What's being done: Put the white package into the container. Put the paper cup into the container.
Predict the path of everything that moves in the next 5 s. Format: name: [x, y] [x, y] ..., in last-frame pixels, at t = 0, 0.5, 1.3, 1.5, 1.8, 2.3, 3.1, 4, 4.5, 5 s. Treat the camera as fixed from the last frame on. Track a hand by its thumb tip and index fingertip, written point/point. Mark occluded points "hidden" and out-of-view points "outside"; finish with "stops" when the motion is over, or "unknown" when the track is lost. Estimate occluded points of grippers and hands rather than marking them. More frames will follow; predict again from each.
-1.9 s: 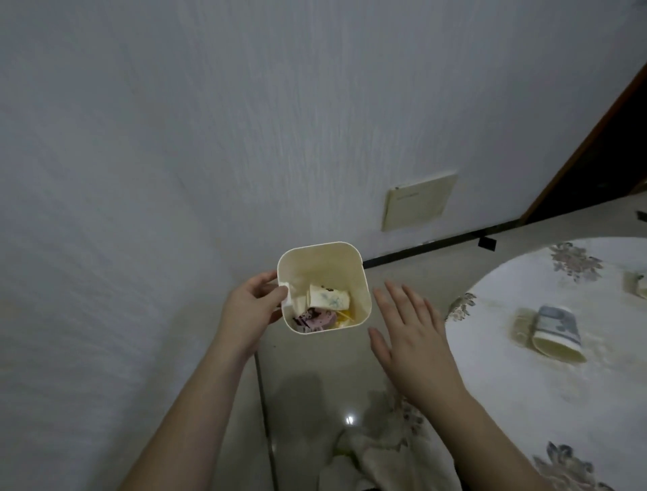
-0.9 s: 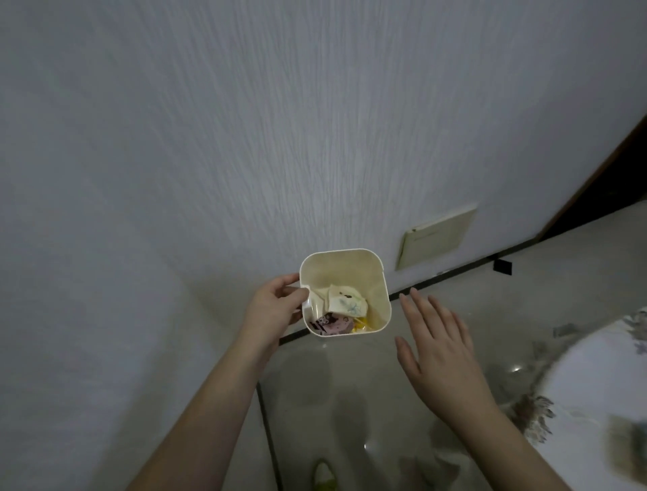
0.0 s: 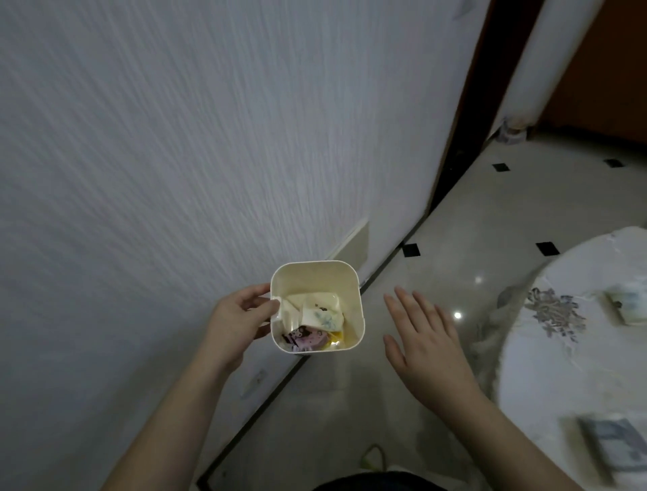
cream plastic container: [317, 306] [398, 257] [530, 257] [565, 292] [591, 327] [600, 339] [604, 338] [597, 350] [590, 340] [568, 319]
blue-gray patterned paper cup: [617, 448] [617, 448] [617, 448] [617, 448] [617, 448] [617, 448] [603, 432] outside [626, 330] [592, 325]
left hand: [275, 302]/[276, 286] [363, 243]/[366, 232] [510, 230]/[526, 223] [550, 259]/[567, 255] [576, 288]/[593, 287] [581, 300]/[594, 300] [575, 304]/[603, 308] [585, 314]/[601, 312] [571, 303]/[588, 302] [548, 282]/[563, 280]
right hand: [389, 337]/[391, 296] [451, 304]/[465, 269] [556, 331]/[606, 319] [583, 378]/[644, 377] [624, 420]/outside [601, 413]/outside [580, 435]/[634, 436] outside [589, 338]/outside [613, 360]/outside

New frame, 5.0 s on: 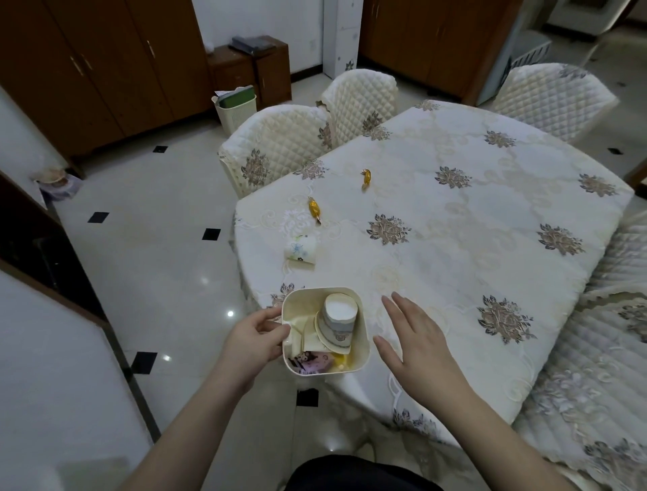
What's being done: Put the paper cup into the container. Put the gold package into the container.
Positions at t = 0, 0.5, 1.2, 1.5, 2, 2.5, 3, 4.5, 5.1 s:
cream plastic container: [325, 331] [259, 354] [218, 329] [209, 291] [202, 257] [189, 220] [224, 217] [262, 190] [265, 194]
blue-gray patterned paper cup: [337, 320] [255, 354] [206, 315] [207, 267] [201, 227] [171, 186] [208, 181] [247, 153] [260, 151]
white floral paper cup: [301, 249] [301, 249] [301, 249] [301, 249] [301, 249] [301, 249] [301, 249] [287, 217] [250, 173]
left hand: [286, 328]/[285, 311] [216, 357]/[218, 338] [174, 335]/[174, 317] [166, 296]/[166, 280] [163, 261]/[162, 249] [159, 217]/[162, 207] [200, 206]/[207, 199] [254, 172]/[263, 168] [258, 177]/[269, 175]
right hand: [377, 336]/[385, 297] [325, 353]/[334, 308] [296, 316]/[298, 279] [292, 283]/[292, 251] [276, 259]/[277, 228] [263, 249]/[271, 218] [272, 264]/[283, 235] [267, 213]/[293, 198] [231, 176]/[254, 152]

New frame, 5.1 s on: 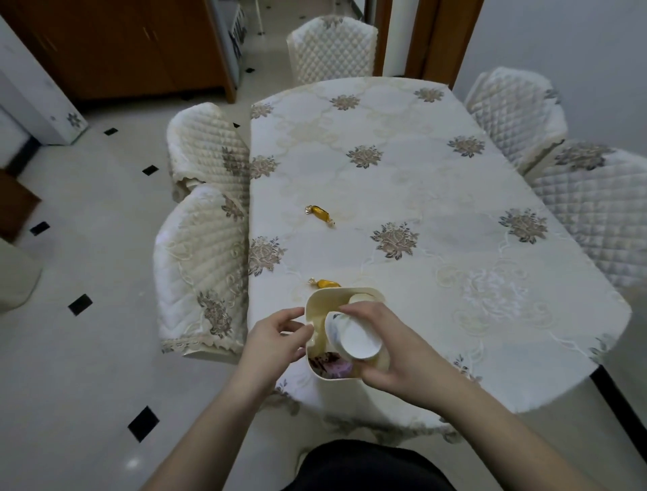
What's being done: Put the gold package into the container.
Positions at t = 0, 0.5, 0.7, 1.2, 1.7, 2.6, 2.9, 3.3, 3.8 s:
cream plastic container: [340, 332] [326, 332] [316, 333] [291, 328] [276, 330] [315, 331] [321, 333] [318, 337] [314, 354]
blue-gray patterned paper cup: [361, 301] [341, 315] [327, 316] [302, 309] [286, 310] [325, 313] [332, 314] [331, 318] [324, 332]
white floral paper cup: [353, 335] [314, 356] [303, 357] [281, 352] [267, 354] [305, 356] [310, 359] [308, 363] [303, 383]
gold wrapped candy: [326, 283] [326, 283] [326, 283] [326, 283] [327, 291] [347, 317] [343, 353] [345, 347] [341, 361]
left hand: [309, 325]/[307, 308] [288, 327]/[284, 311] [276, 329]/[273, 313] [252, 332]/[250, 314] [236, 337]/[235, 318] [277, 330]/[271, 314] [281, 332]/[276, 316] [278, 340]/[273, 323] [271, 361]/[264, 341]
right hand: [351, 365]/[342, 308] [366, 301]/[362, 263] [370, 283]/[365, 257] [338, 289]/[333, 261] [336, 292]/[333, 286] [345, 331]/[342, 309] [338, 340]/[340, 314] [377, 335]/[376, 310] [368, 348]/[361, 307]

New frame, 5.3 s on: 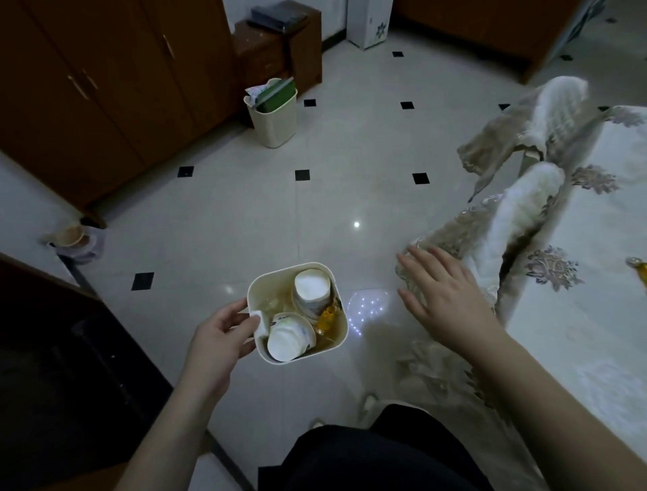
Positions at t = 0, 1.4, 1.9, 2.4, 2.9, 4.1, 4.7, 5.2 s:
cream plastic container: [297, 313] [337, 116] [399, 92] [496, 64] [568, 48] outside outside outside
blue-gray patterned paper cup: [311, 291] [351, 109] [416, 87] [515, 60] [595, 44] outside outside outside
white floral paper cup: [290, 338] [323, 126] [386, 100] [480, 73] [549, 56] [637, 154] outside [639, 167]
gold wrapped candy: [327, 319] [351, 128] [412, 104] [508, 78] [580, 61] outside outside outside
left hand: [257, 317]/[255, 299] [312, 104]/[316, 98] [378, 79]/[385, 74] [473, 50]/[482, 47] [546, 35]/[558, 33] outside outside outside
right hand: [401, 287]/[403, 258] [385, 122]/[395, 116] [449, 101]/[463, 98] [537, 81]/[550, 83] [602, 97]/[631, 93] [643, 210]/outside [639, 269]/outside [641, 260]/outside

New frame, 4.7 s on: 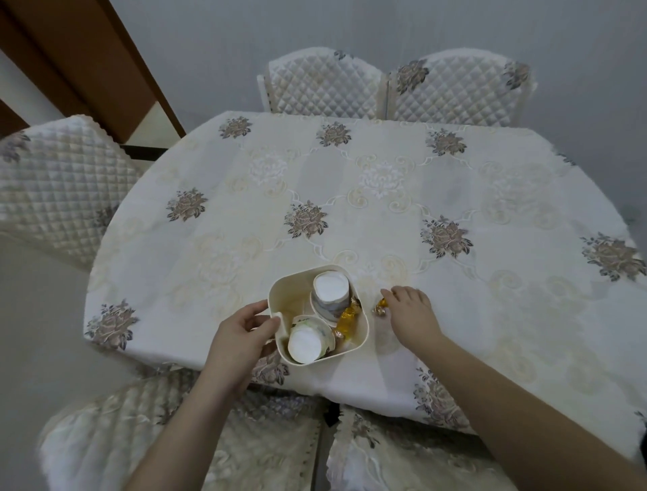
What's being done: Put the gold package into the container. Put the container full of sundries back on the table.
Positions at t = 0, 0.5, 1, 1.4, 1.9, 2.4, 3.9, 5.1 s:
cream plastic container: [318, 315] [312, 325] [310, 334] [310, 344] [290, 357] [253, 426] outside outside
blue-gray patterned paper cup: [331, 294] [323, 304] [319, 312] [324, 320] [304, 332] [276, 399] outside outside
white floral paper cup: [309, 340] [302, 351] [303, 360] [303, 375] [279, 387] [230, 459] outside outside
gold wrapped candy: [347, 321] [339, 331] [334, 357] [342, 359] [316, 377] [277, 458] outside hidden
gold wrapped candy: [383, 304] [394, 310] [327, 320] [294, 339] [270, 346] [230, 402] hidden hidden
left hand: [277, 319]/[276, 302] [270, 331]/[269, 314] [273, 335]/[270, 317] [268, 349]/[269, 331] [241, 363]/[244, 343] [190, 422]/[204, 384] outside/[60, 490] outside
right hand: [397, 312]/[386, 294] [398, 316]/[398, 305] [328, 335]/[325, 312] [332, 325]/[326, 300] [365, 382]/[373, 319] [287, 490]/[310, 354] outside/[224, 490] outside

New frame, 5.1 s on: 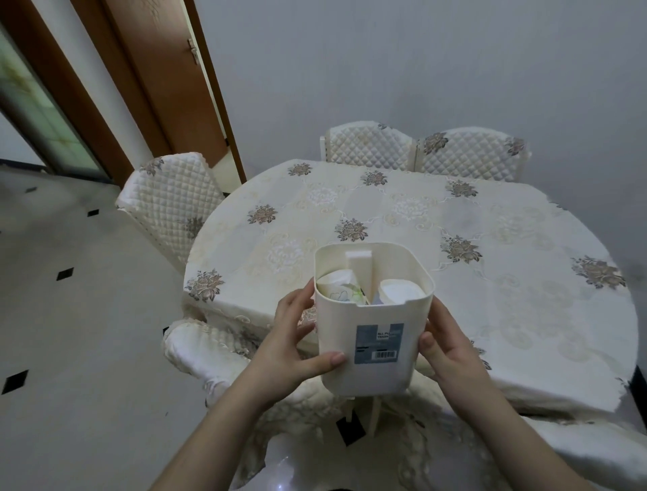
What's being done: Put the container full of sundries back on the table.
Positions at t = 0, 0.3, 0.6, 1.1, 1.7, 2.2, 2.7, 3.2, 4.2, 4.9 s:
cream plastic container: [371, 318] [353, 333] [299, 361] [146, 448] outside outside outside outside outside [88, 186]
blue-gray patterned paper cup: [398, 294] [377, 305] [322, 331] [173, 403] outside outside outside outside outside [95, 193]
white floral paper cup: [341, 288] [325, 309] [272, 345] [101, 440] outside outside outside outside outside [78, 183]
gold wrapped candy: hidden hidden hidden hidden hidden hidden outside outside outside [71, 199]
left hand: [346, 354]/[320, 284] [333, 374]/[300, 304] [287, 411]/[249, 344] outside/[70, 449] outside outside outside outside outside [48, 184]/[70, 181]
right hand: [420, 326]/[412, 287] [402, 336]/[398, 291] [351, 361]/[343, 308] [197, 438]/[192, 365] outside outside outside outside outside [104, 193]/[118, 179]

